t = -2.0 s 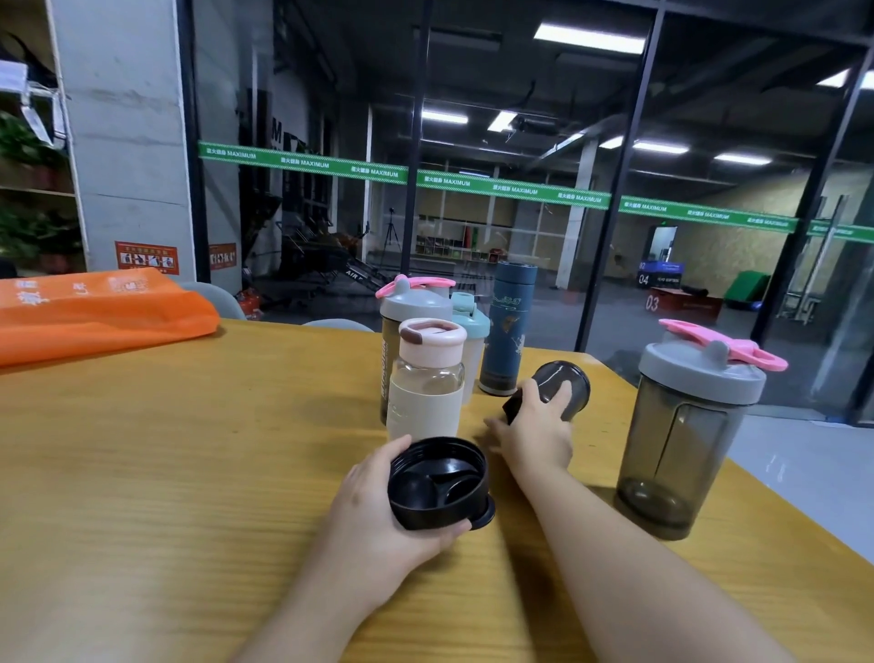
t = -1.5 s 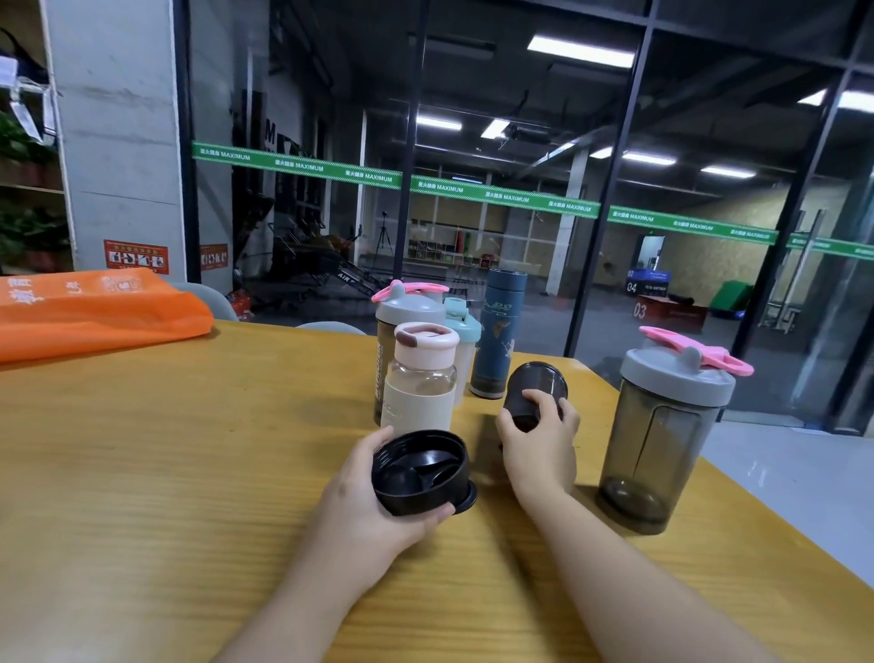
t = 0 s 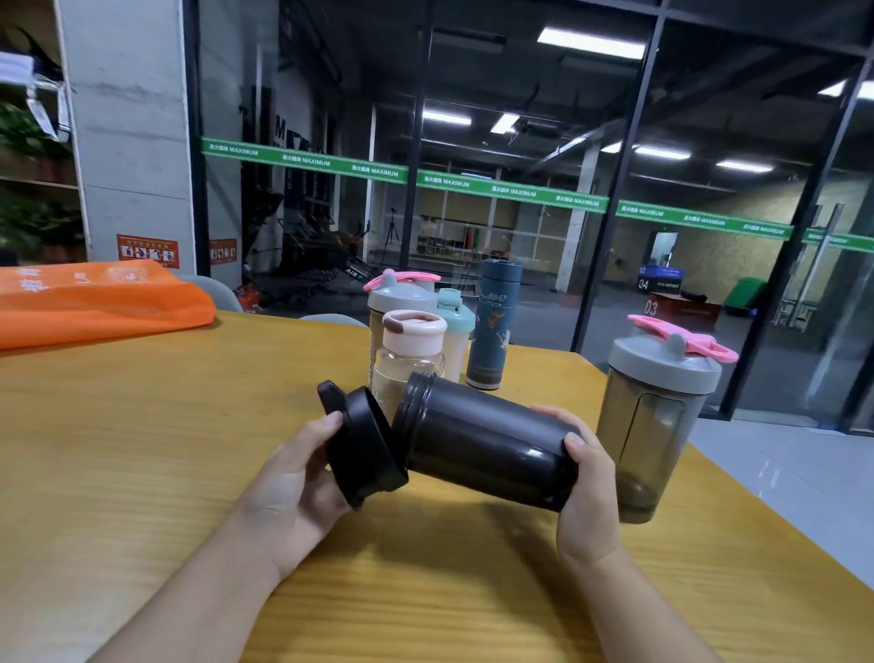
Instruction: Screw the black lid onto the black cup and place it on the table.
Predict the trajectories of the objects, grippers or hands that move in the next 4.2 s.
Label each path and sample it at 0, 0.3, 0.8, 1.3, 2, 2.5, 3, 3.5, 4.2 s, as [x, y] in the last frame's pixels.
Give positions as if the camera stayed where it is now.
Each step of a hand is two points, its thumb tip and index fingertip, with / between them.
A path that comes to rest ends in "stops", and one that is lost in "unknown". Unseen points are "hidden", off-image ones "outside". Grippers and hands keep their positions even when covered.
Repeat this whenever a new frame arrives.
black sport bottle cup: [488, 443] [473, 453] [466, 455] [463, 456] [459, 455] [464, 459] stops
left hand: [358, 420]/[371, 414] [343, 406]/[374, 417] [397, 462]/[383, 413] [400, 469]/[369, 402] [396, 462]/[366, 390] [407, 473]/[367, 383] stops
right hand: [564, 441]/[524, 408] [550, 441]/[507, 413] [528, 417]/[505, 420] [525, 425]/[506, 443] [512, 464]/[504, 398] [515, 441]/[488, 447] [509, 475]/[500, 409] [521, 432]/[492, 443] [517, 474]/[506, 413]

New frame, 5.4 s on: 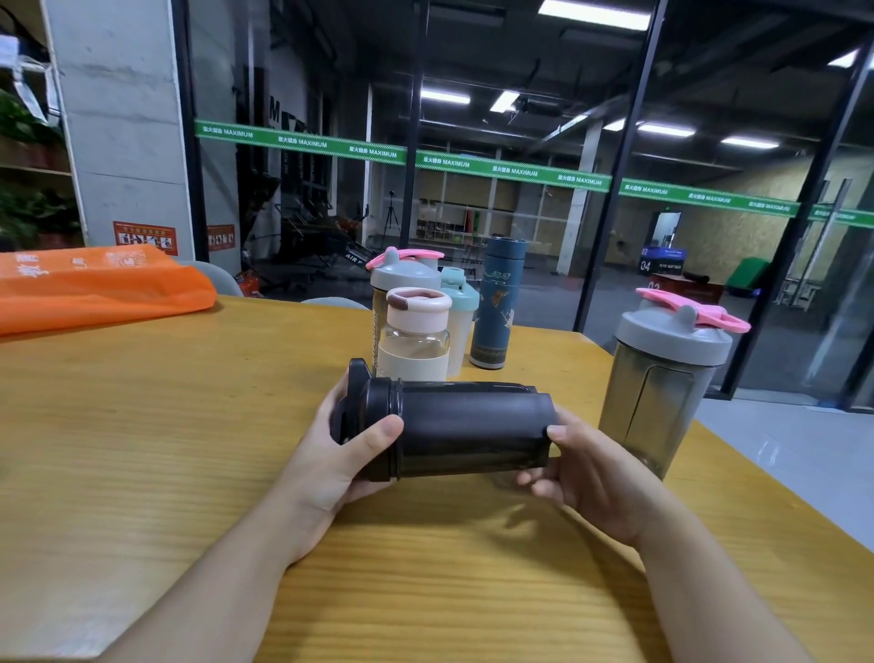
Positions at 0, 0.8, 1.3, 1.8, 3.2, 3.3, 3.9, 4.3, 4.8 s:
left hand: [403, 431]/[377, 368] [415, 443]/[379, 363] [394, 422]/[373, 366] [401, 434]/[376, 366] [401, 422]/[378, 370] [393, 415]/[375, 374] [398, 399]/[384, 391] [409, 438]/[383, 387] [396, 412]/[374, 385]
right hand: [543, 434]/[502, 404] [544, 395]/[501, 445] [533, 445]/[515, 380] [543, 399]/[511, 429] [539, 397]/[503, 421] [526, 406]/[520, 382] [533, 435]/[513, 404] [541, 402]/[512, 455] [517, 442]/[518, 376]

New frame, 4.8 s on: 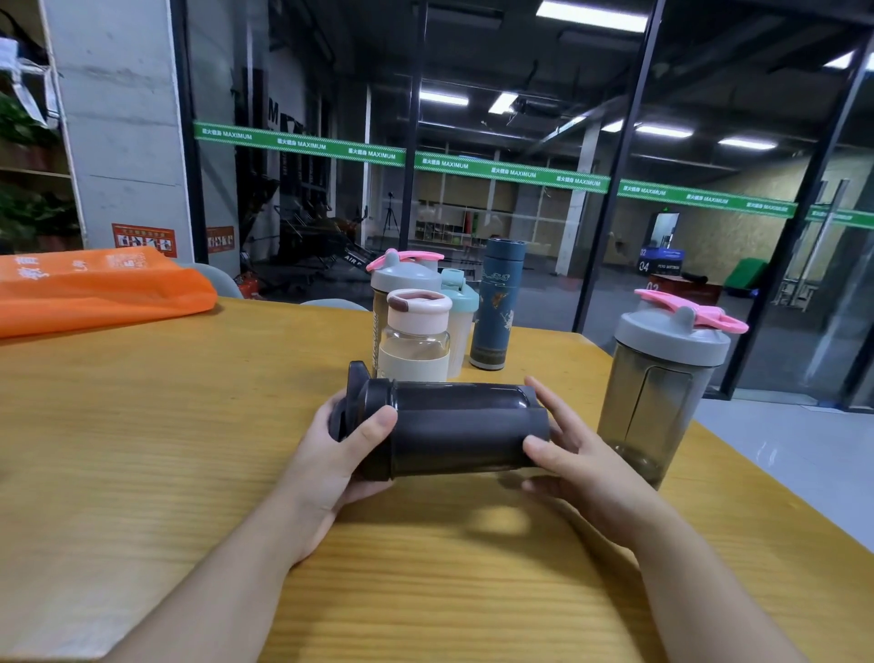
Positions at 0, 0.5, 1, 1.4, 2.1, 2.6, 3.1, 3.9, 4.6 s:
black shaker lid: [359, 418] [360, 422] [371, 424] [369, 420] [359, 425] [373, 427] [361, 424] [373, 425] [400, 401]
black sport bottle cup: [467, 429] [467, 435] [475, 442] [475, 438] [467, 434] [476, 447] [466, 430] [471, 444] [487, 431]
left hand: [398, 414]/[376, 386] [402, 403]/[378, 391] [409, 440]/[383, 388] [412, 441]/[380, 383] [377, 399]/[382, 393] [399, 420]/[385, 384] [390, 404]/[391, 401] [401, 424]/[390, 403] [443, 455]/[389, 360]
right hand: [518, 442]/[519, 377] [515, 455]/[508, 404] [538, 413]/[513, 453] [542, 409]/[505, 444] [515, 452]/[509, 406] [536, 411]/[534, 461] [505, 450]/[518, 382] [502, 435]/[502, 427] [587, 409]/[601, 426]

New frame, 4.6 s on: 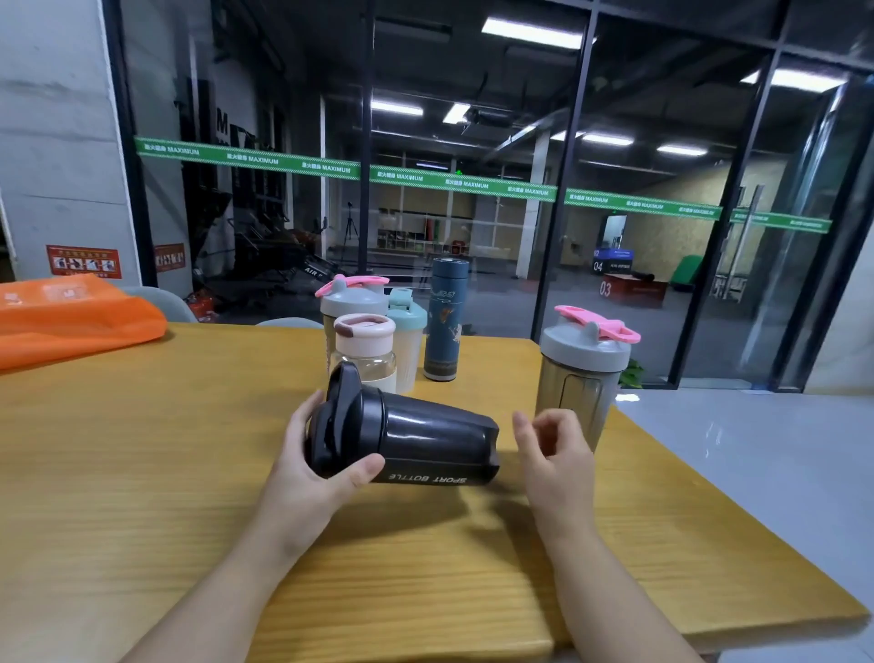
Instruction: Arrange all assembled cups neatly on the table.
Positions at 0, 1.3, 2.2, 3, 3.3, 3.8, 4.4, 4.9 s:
black shaker lid: [343, 424] [451, 357] [440, 354] stops
gray shaker with pink cap: [580, 380] [576, 390] [543, 383] [519, 378] stops
blue thermos: [445, 320] [445, 320] [445, 320] [446, 319] [447, 317] [474, 319] [504, 324] [506, 323]
left hand: [381, 470]/[334, 386] [462, 402]/[453, 339] [464, 262]/[448, 242] [446, 284]/[445, 249] [465, 275]/[447, 262] [496, 279]/[487, 254] [525, 285]/[518, 258] [530, 286]/[509, 263]
right hand: [515, 416]/[527, 431] [540, 420]/[584, 404] [540, 426]/[545, 399] [515, 423]/[523, 394] [512, 420]/[523, 399] [517, 424]/[523, 398] stops

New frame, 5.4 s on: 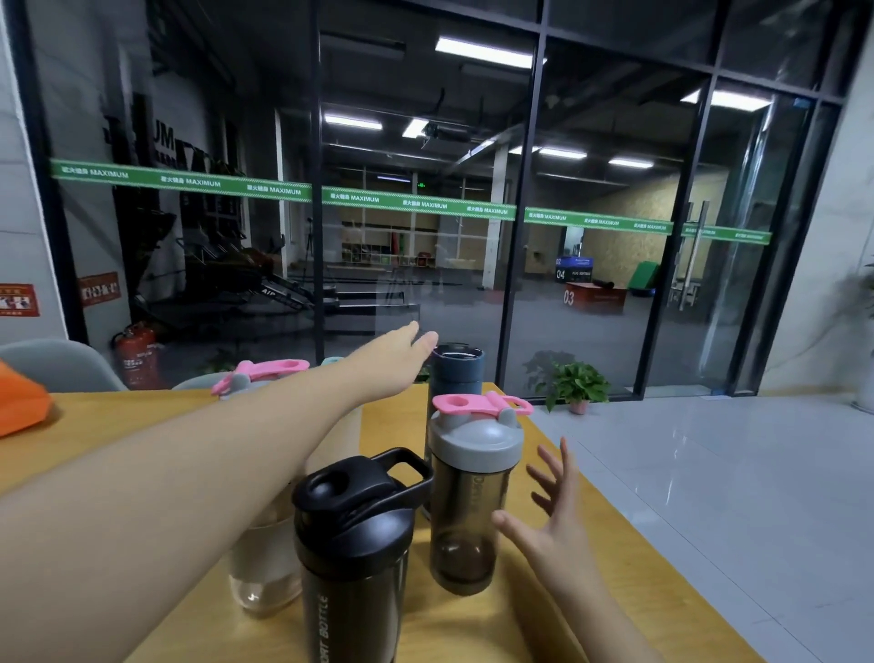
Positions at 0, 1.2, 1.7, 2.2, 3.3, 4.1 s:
gray shaker with pink cap: [471, 495] [463, 497] [453, 521] stops
gray shaker with pink cap: [254, 383] [267, 405] [267, 367] [282, 278] [500, 454] [527, 553]
left hand: [435, 333]/[418, 315] [303, 375]/[281, 379] [306, 304]/[319, 281] [327, 173]/[358, 133] [457, 288]/[458, 163] [417, 550]/[373, 476]
right hand: [488, 517]/[559, 429] [454, 487]/[499, 392] [471, 498]/[532, 371] [372, 378]/[430, 262] [476, 446]/[495, 305] [491, 550]/[578, 459]

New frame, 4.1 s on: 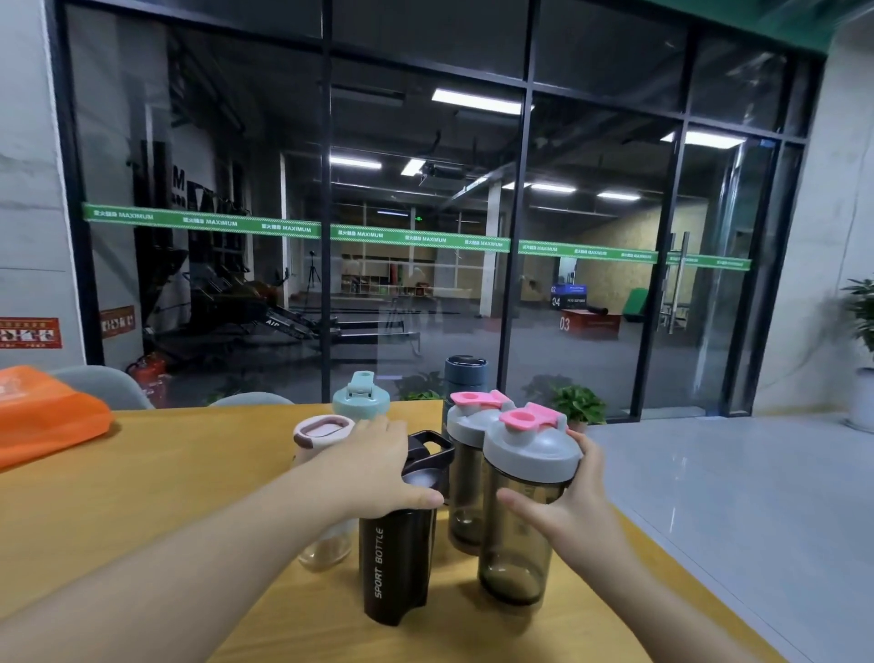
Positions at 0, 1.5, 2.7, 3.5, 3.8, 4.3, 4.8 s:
black shaker lid: [407, 472] [392, 419] [401, 410] stops
black sport bottle cup: [397, 561] [402, 498] [399, 471] stops
gray shaker with pink cap: [524, 506] [513, 523] stops
white shaker with teal lid: [361, 403] [361, 403] [361, 403] [361, 403] [361, 403] [368, 394] [345, 391]
left hand: [445, 494]/[409, 449] [425, 426]/[390, 409] [420, 426]/[409, 379] [408, 369]/[380, 345] [333, 375]/[364, 366] [341, 375]/[378, 380] [322, 403]/[329, 382]
right hand: [498, 495]/[558, 431] [460, 386]/[460, 369] [449, 390]/[453, 396] [445, 399]/[473, 380] [442, 412]/[467, 380] stops

